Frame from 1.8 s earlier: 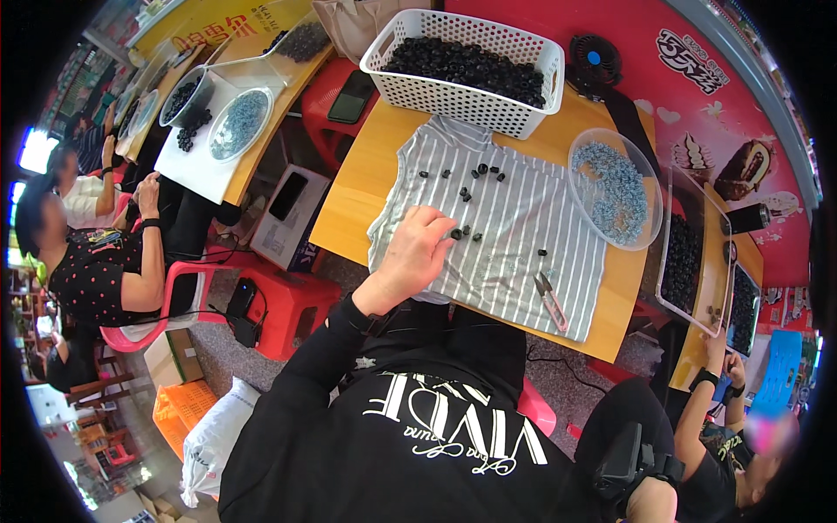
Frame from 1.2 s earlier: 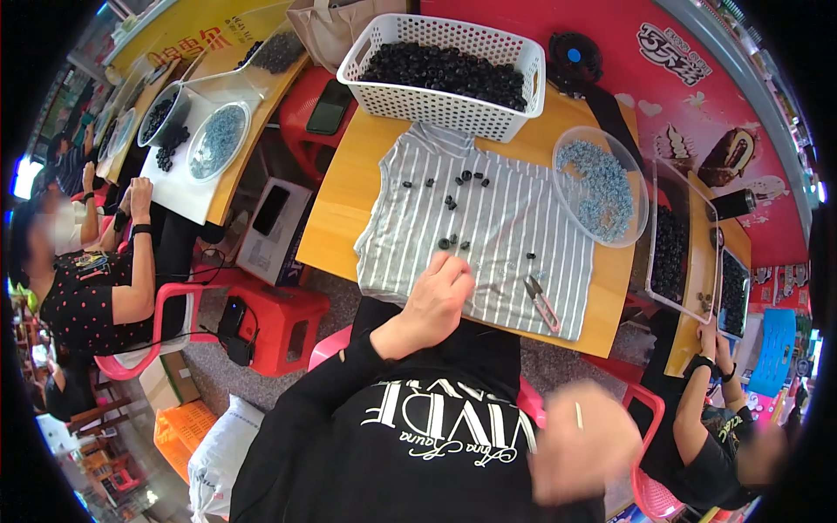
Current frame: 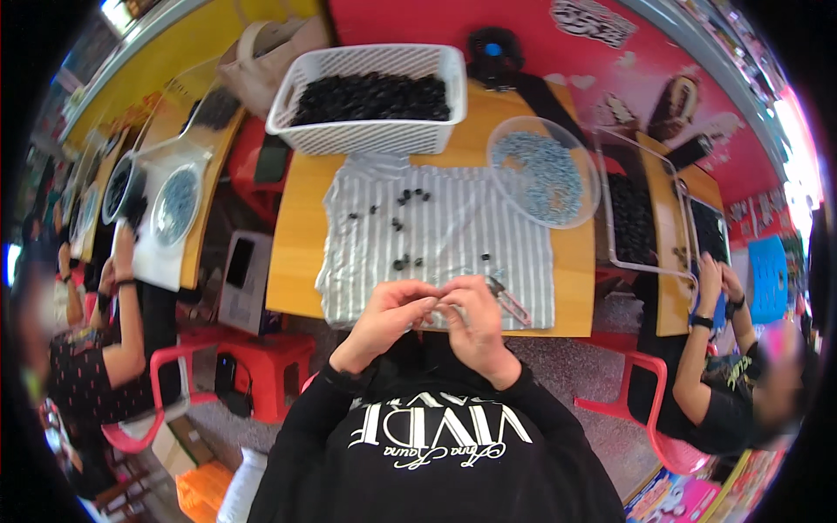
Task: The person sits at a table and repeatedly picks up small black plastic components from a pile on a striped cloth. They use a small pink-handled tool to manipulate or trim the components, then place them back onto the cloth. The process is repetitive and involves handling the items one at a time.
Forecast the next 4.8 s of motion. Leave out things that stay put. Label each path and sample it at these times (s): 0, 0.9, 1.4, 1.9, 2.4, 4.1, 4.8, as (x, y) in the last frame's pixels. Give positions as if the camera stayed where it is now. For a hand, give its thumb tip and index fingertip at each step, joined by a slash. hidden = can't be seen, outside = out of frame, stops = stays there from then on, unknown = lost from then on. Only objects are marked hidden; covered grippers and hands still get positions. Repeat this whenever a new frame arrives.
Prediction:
black plastic cap: (398, 264) (398, 264) (398, 264) (398, 264) (398, 264) (428, 312) (424, 303)
small black plastic insert: (485, 258) (485, 258) (485, 258) (485, 258) (485, 258) (485, 258) (474, 275)
left hand: (430, 301)/(439, 296) (395, 286)/(398, 295) (385, 284)/(390, 293) (397, 291)/(403, 299) (403, 298)/(411, 304) (428, 313)/(432, 300) (418, 307)/(427, 295)
right hand: (440, 303)/(448, 300) (721, 301)/(715, 282) (709, 340)/(703, 329) (487, 327)/(492, 300) (417, 320)/(417, 308) (432, 322)/(434, 302) (492, 269)/(492, 267)

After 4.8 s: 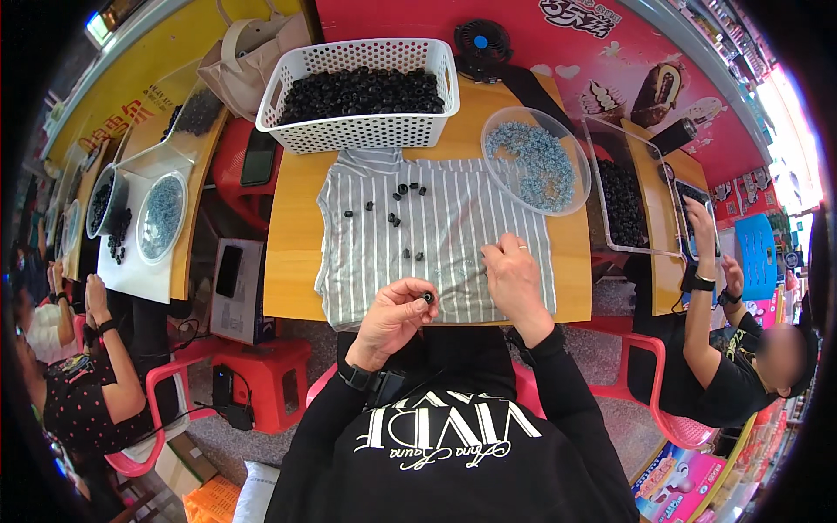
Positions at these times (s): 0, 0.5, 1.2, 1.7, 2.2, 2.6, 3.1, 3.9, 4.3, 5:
black plastic cap: (428, 298) (433, 304) (439, 302) (439, 303) (439, 300) (429, 287) (413, 278) (409, 280) (408, 280) (413, 285)
small black plastic insert: (475, 266) (467, 282) (447, 301) hidden hidden hidden hidden hidden hidden hidden
left hand: (421, 303)/(429, 290) (428, 305)/(436, 290) (430, 307)/(438, 293) (431, 306)/(439, 293) (435, 299)/(447, 283) (421, 289)/(433, 276) (403, 281)/(416, 266) (399, 281)/(410, 265) (398, 282)/(410, 266) (404, 287)/(416, 272)
right hand: (491, 260)/(490, 258) (469, 288)/(468, 280) (450, 308)/(450, 301) (447, 315)/(448, 304) (445, 315)/(451, 295) (466, 283)/(468, 279) (437, 353)/(448, 367) (431, 337)/(430, 334) (425, 338)/(422, 332) (440, 365)/(440, 356)

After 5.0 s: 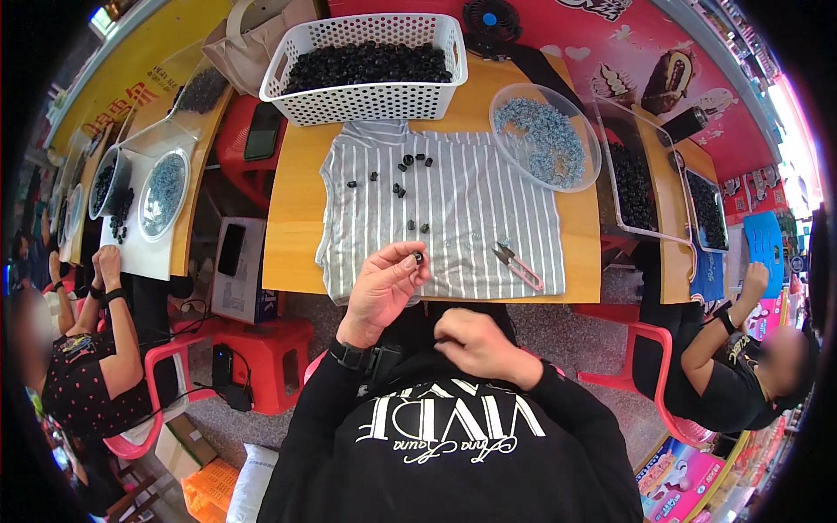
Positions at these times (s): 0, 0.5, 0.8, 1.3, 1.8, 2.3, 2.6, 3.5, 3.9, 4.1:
black plastic cap: (417, 258) (437, 265) (445, 267) stops
left hand: (408, 260)/(421, 245) (428, 266)/(440, 255) (435, 270)/(445, 257) (437, 272)/(446, 258) (437, 274)/(445, 261) (435, 276)/(445, 265) (432, 271)/(444, 262) (436, 275)/(444, 267) (441, 272)/(451, 266) (434, 268)/(448, 262)
right hand: (443, 343)/(444, 334) (459, 276)/(457, 268) (463, 275)/(467, 268) (455, 270)/(454, 270) (452, 274)/(455, 276) (443, 281)/(455, 276) (440, 285)/(450, 275) (452, 284)/(454, 283) (451, 283)/(455, 278) (447, 283)/(449, 273)

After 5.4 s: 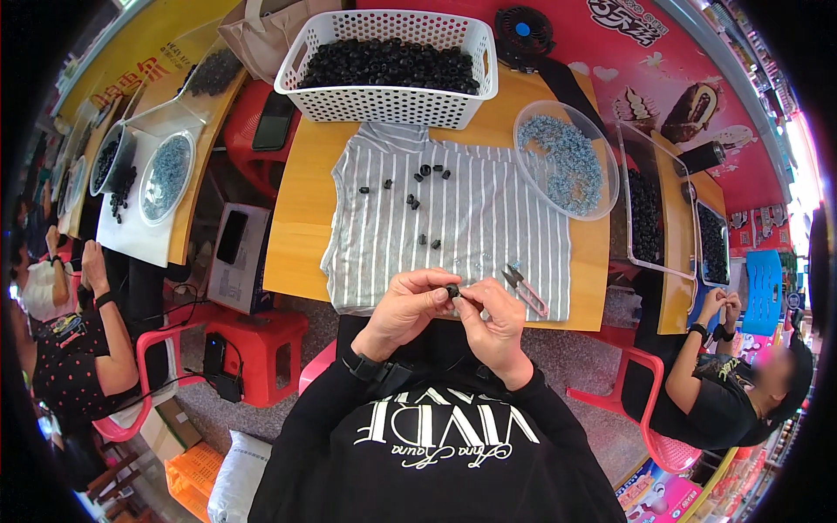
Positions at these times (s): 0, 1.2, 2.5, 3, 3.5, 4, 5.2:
left hand: (441, 292)/(455, 278) (439, 301)/(453, 295) (447, 306)/(456, 298) (441, 291)/(450, 282) (440, 298)/(450, 284) (441, 298)/(451, 282) (442, 358)/(461, 327)
right hand: (460, 298)/(462, 294) (450, 319)/(446, 294) (453, 317)/(464, 315) (447, 296)/(458, 295) (455, 309)/(450, 292) (451, 306)/(449, 291) (479, 356)/(478, 339)

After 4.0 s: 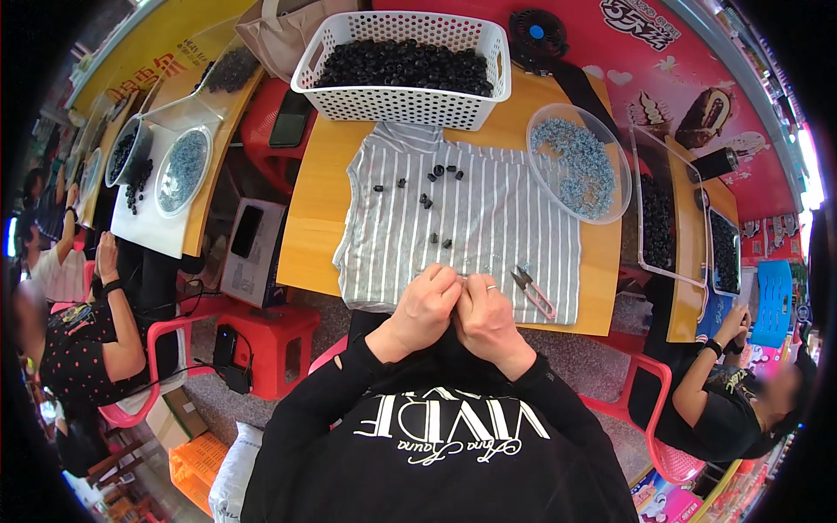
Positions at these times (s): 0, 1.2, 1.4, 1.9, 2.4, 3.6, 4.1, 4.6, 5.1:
black plastic cap: hidden hidden hidden hidden hidden (444, 231) (428, 243) (412, 255) (427, 264)
left hand: (451, 296)/(461, 281) (450, 356)/(470, 325) (432, 344)/(444, 318) (404, 335)/(415, 314) (402, 304)/(411, 285) (416, 240)/(422, 226) (430, 241)/(440, 225) (409, 265)/(416, 251) (418, 269)/(428, 255)
right hand: (461, 305)/(459, 290) (487, 355)/(486, 338) (602, 286)/(607, 265) (545, 305)/(549, 292) (525, 330)/(529, 316) (499, 331)/(500, 314) (471, 312)/(474, 297) (447, 258)/(453, 253) (456, 291)/(458, 277)

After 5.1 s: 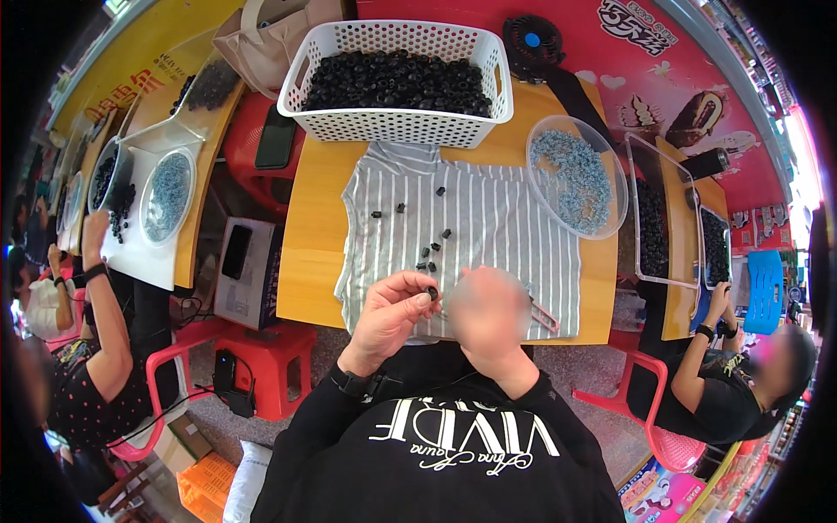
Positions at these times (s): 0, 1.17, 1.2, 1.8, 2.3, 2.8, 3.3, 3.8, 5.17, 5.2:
black plastic cap: (432, 293) (441, 305) (440, 306) (434, 299) (433, 300) (447, 303) (454, 306) (450, 305) (447, 324) (446, 326)
left hand: (423, 298)/(431, 283) (434, 310)/(442, 295) (433, 310)/(442, 295) (427, 305)/(437, 289) (426, 305)/(435, 290) (438, 308)/(449, 292) (442, 309)/(451, 293) (440, 306)/(449, 295) (441, 321)/(455, 296) (442, 321)/(455, 295)
right hand: (460, 314)/(462, 300) (453, 310)/(455, 301) (453, 310)/(454, 301) (459, 318)/(458, 310) (469, 309)/(468, 298) (473, 312)/(473, 305) (466, 311)/(462, 305) (459, 311)/(459, 309) (448, 335)/(438, 318) (446, 334)/(439, 318)

